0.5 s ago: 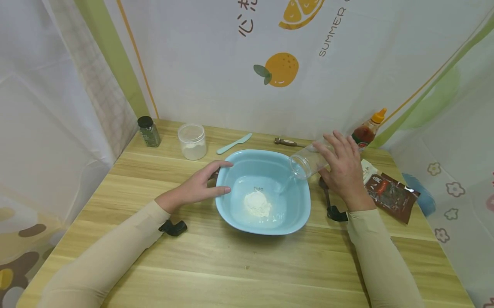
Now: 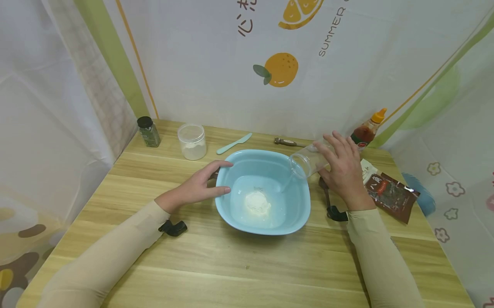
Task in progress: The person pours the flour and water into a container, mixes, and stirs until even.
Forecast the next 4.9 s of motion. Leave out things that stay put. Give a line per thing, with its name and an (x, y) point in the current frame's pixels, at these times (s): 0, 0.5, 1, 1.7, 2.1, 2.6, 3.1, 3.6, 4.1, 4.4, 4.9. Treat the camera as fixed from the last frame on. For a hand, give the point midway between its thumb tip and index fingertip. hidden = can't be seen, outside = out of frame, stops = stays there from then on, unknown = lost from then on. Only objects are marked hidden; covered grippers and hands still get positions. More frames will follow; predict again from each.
tall clear plastic cup: (312, 158) (314, 158) (330, 151) (346, 138) stops
right hand: (318, 154) (319, 155) (327, 149) (341, 139) (339, 141) (340, 143) (349, 151) (340, 173) (331, 195) (330, 202) (328, 209)

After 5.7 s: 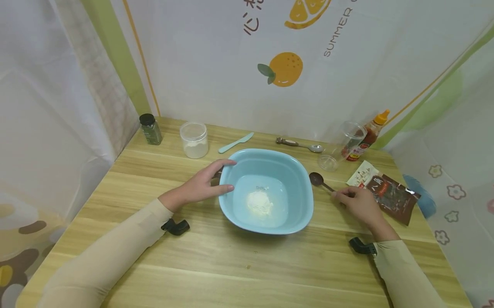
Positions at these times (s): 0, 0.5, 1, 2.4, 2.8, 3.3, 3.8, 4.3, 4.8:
dark brown spoon: (323, 184) (330, 179) (314, 161) (285, 204) (283, 186) (280, 191) (281, 186) (282, 188) (282, 179)
right hand: (335, 195) (346, 179) (331, 160) (291, 195) (291, 182) (288, 187) (288, 184) (288, 185) (288, 175)

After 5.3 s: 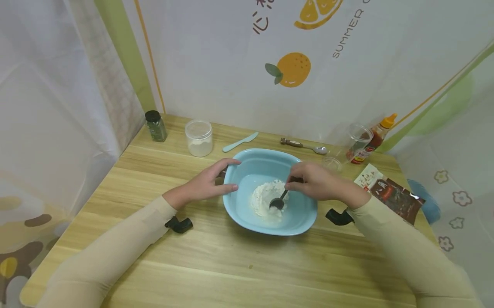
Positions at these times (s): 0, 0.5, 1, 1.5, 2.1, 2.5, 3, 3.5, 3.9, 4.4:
dark brown spoon: (283, 196) (269, 191) (269, 180) (263, 187) (267, 181) (263, 178) (261, 192) (265, 184) (266, 186) (275, 178)
right hand: (286, 187) (272, 185) (271, 175) (266, 181) (269, 175) (267, 173) (265, 183) (271, 176) (272, 176) (280, 173)

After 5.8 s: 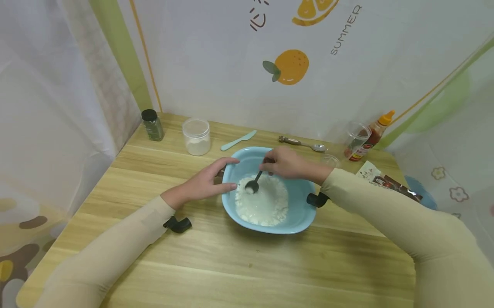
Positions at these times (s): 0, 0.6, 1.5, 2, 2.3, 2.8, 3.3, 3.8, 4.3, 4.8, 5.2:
dark brown spoon: (257, 179) (266, 168) (269, 167) (277, 171) (276, 183) (282, 188) (274, 204) (265, 202) (261, 194) (259, 187) (258, 186)
right hand: (263, 172) (270, 163) (271, 163) (283, 167) (281, 176) (280, 181) (276, 190) (268, 190) (266, 185) (264, 179) (262, 179)

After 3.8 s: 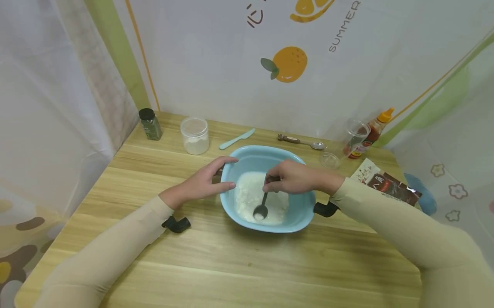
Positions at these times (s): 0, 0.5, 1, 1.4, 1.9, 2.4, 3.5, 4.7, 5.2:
dark brown spoon: (264, 201) (260, 193) (258, 186) (256, 185) (257, 181) (263, 173) (271, 170) (260, 178) (274, 178)
right hand: (267, 189) (265, 184) (263, 178) (261, 177) (262, 173) (266, 169) (275, 161) (265, 167) (276, 170)

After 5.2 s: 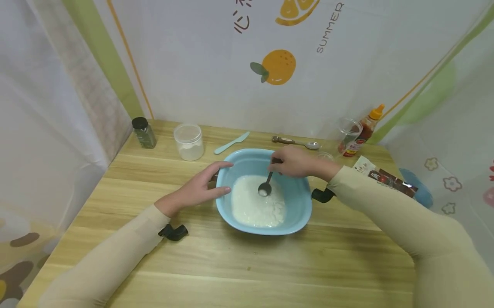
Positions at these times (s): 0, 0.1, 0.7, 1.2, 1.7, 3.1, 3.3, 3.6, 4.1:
dark brown spoon: (269, 180) (275, 177) (266, 197) (260, 193) (264, 182) (259, 175) (267, 186) (266, 174) (272, 191)
right hand: (270, 172) (274, 171) (268, 184) (264, 184) (266, 176) (261, 170) (265, 175) (266, 170) (269, 182)

